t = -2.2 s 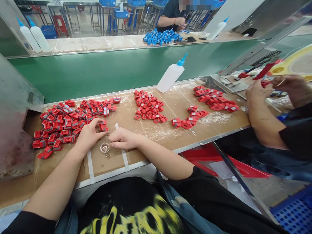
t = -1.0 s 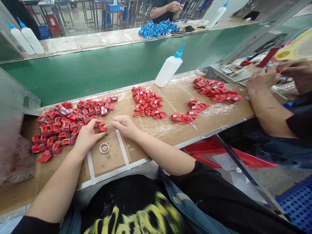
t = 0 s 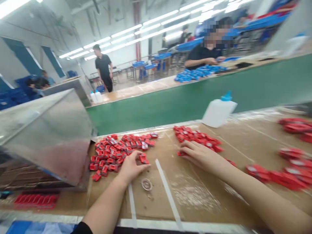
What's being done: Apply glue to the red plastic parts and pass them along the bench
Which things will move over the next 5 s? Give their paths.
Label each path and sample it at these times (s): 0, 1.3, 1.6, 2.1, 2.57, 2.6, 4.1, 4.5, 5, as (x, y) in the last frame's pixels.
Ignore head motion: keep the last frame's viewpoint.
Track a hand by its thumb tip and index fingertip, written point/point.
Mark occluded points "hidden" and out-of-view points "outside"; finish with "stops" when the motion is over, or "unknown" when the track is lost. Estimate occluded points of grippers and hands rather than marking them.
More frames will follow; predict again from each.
red toy car body: (143, 159) (143, 157) (143, 158) (145, 159) (211, 181) (217, 180) (241, 174) stops
small red plastic piece: (180, 153) (145, 155) (145, 156) (147, 158) (209, 179) (215, 177) hidden hidden hidden
left hand: (150, 166)/(144, 156) (150, 164)/(146, 151) (147, 159)/(144, 151) (153, 164)/(147, 156) (139, 151)/(144, 154) (137, 150)/(143, 153) (150, 169)/(147, 159) stops
right hand: (178, 153)/(179, 153) (147, 160)/(140, 153) (145, 165)/(137, 153) (147, 171)/(139, 154) (201, 182)/(202, 171) (206, 179)/(208, 168) (152, 160)/(165, 166) (150, 158)/(162, 164) (152, 164)/(164, 170)

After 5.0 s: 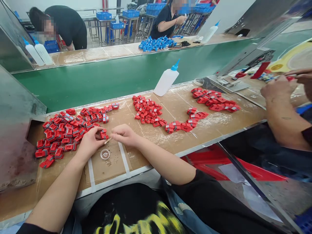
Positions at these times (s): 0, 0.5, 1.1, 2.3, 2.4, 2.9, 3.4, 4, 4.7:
red toy car body: (102, 135) (103, 134) (105, 134) (107, 132) (107, 135) (106, 134) (104, 133) (115, 139) (162, 131)
small red plastic piece: hidden (137, 116) (107, 130) (107, 131) (107, 133) (105, 133) (103, 132) hidden hidden
left hand: (108, 140)/(105, 131) (108, 139)/(105, 131) (107, 139)/(107, 128) (108, 139)/(107, 125) (109, 140)/(108, 128) (106, 137)/(109, 130) (110, 138)/(108, 130) (114, 142)/(114, 131) (104, 129)/(105, 124)
right hand: (109, 137)/(120, 139) (135, 120)/(135, 115) (109, 131)/(106, 131) (112, 135)/(104, 125) (112, 136)/(102, 128) (105, 139)/(96, 134) (103, 146)/(97, 125) (117, 144)/(112, 140) (110, 114)/(112, 108)

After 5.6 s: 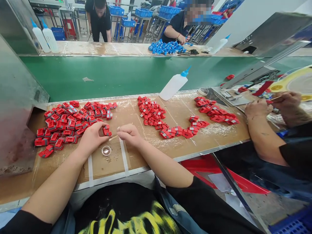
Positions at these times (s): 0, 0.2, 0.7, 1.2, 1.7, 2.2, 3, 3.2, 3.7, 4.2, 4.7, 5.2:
thin glue applicator stick: (113, 137) (113, 129) (113, 130) hidden hidden hidden hidden hidden hidden hidden hidden hidden
red toy car body: (106, 131) (107, 132) (107, 132) (105, 128) (105, 128) (107, 128) (107, 128) (109, 129) (110, 127) (112, 128) (113, 130) (138, 133)
small red plastic piece: hidden hidden hidden hidden (132, 113) (107, 125) (107, 126) (108, 126) (111, 125) (112, 127) hidden hidden
left hand: (110, 136)/(109, 127) (109, 137)/(110, 129) (110, 137)/(109, 128) (111, 133)/(106, 125) (112, 134)/(108, 125) (113, 136)/(111, 124) (111, 133)/(112, 126) (113, 133)/(114, 126) (114, 133)/(112, 122) (114, 132)/(113, 125) (117, 133)/(113, 123) (102, 119)/(106, 119)
right hand: (115, 133)/(127, 137) (115, 127)/(124, 133) (115, 127)/(125, 132) (122, 125)/(122, 122) (132, 115)/(130, 114) (111, 131)/(104, 124) (108, 134)/(100, 127) (111, 135)/(102, 130) (113, 128)/(107, 123) (112, 138)/(104, 122) (112, 140)/(103, 126) (134, 128)/(134, 119)

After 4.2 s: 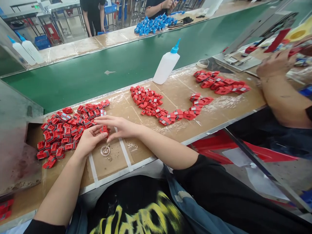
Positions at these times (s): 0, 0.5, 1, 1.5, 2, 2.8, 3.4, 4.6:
thin glue applicator stick: hidden hidden hidden hidden (104, 148) (106, 129) (105, 127) hidden
red toy car body: (104, 129) (103, 132) (130, 129) (157, 127) stops
red toy car body: (105, 103) (105, 103) (105, 103) (103, 120) (100, 130) (102, 132) (102, 132) (99, 128)
left hand: (108, 133)/(107, 126) (110, 134)/(105, 125) (91, 123)/(98, 122) (100, 129)/(101, 120) (104, 135)/(102, 126) (105, 137)/(104, 127) (105, 137)/(104, 128) (106, 133)/(101, 123)
right hand: (107, 140)/(95, 126) (106, 142)/(93, 130) (128, 124)/(127, 114) (104, 121)/(98, 119) (104, 150)/(114, 147) (107, 125)/(117, 128) (106, 125)/(116, 129) (131, 112)/(132, 111)

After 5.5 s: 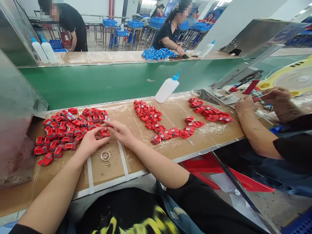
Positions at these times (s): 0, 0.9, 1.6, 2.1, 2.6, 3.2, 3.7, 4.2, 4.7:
thin glue applicator stick: hidden hidden hidden hidden hidden hidden hidden (107, 152) (112, 138)
red toy car body: (104, 133) (105, 132) (106, 133) (103, 133) (105, 136) (150, 134) stops
red toy car body: (106, 118) (106, 118) (106, 118) (106, 118) (106, 118) (106, 117) (109, 134) (104, 130) (106, 132)
left hand: (110, 138)/(107, 129) (107, 132)/(108, 128) (112, 140)/(109, 125) (112, 138)/(110, 128) (114, 139)/(111, 129) (103, 128)/(104, 127) (112, 140)/(111, 128) (108, 135)/(105, 127) (109, 139)/(107, 128)
right hand: (109, 128)/(102, 122) (108, 134)/(102, 128) (113, 136)/(109, 133) (110, 144)/(104, 129) (108, 141)/(103, 132) (106, 123)/(103, 117) (108, 125)/(105, 126) (107, 151)/(118, 149) (114, 132)/(124, 137)

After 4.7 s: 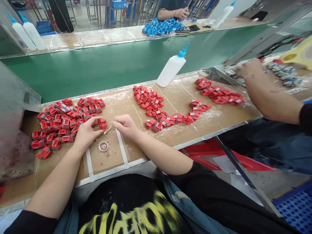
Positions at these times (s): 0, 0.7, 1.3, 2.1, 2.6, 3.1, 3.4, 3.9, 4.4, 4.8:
thin glue applicator stick: (108, 129) (109, 120) (104, 141) (103, 143) hidden hidden hidden hidden (107, 137) (106, 138)
red toy car body: (102, 124) (102, 123) (98, 119) (92, 120) (92, 119) (99, 117) (103, 118) (106, 118) stops
small red plastic piece: hidden hidden hidden hidden hidden (135, 90) (111, 103) (112, 112) (101, 118) hidden
left hand: (106, 130)/(103, 119) (108, 130)/(104, 120) (104, 124)/(98, 115) (100, 123)/(96, 115) (101, 122)/(94, 114) (102, 123)/(95, 111) (106, 125)/(99, 111) (106, 124)/(99, 112) (98, 110)/(104, 121) (102, 115)/(107, 123)
right hand: (110, 123)/(121, 127) (112, 116)/(121, 122) (104, 140)/(116, 140) (102, 141)/(113, 144) (137, 92)/(136, 95) (132, 94)/(133, 91) (111, 106)/(107, 102) (110, 115)/(111, 109) (104, 119)/(102, 114) (100, 123)/(102, 119)

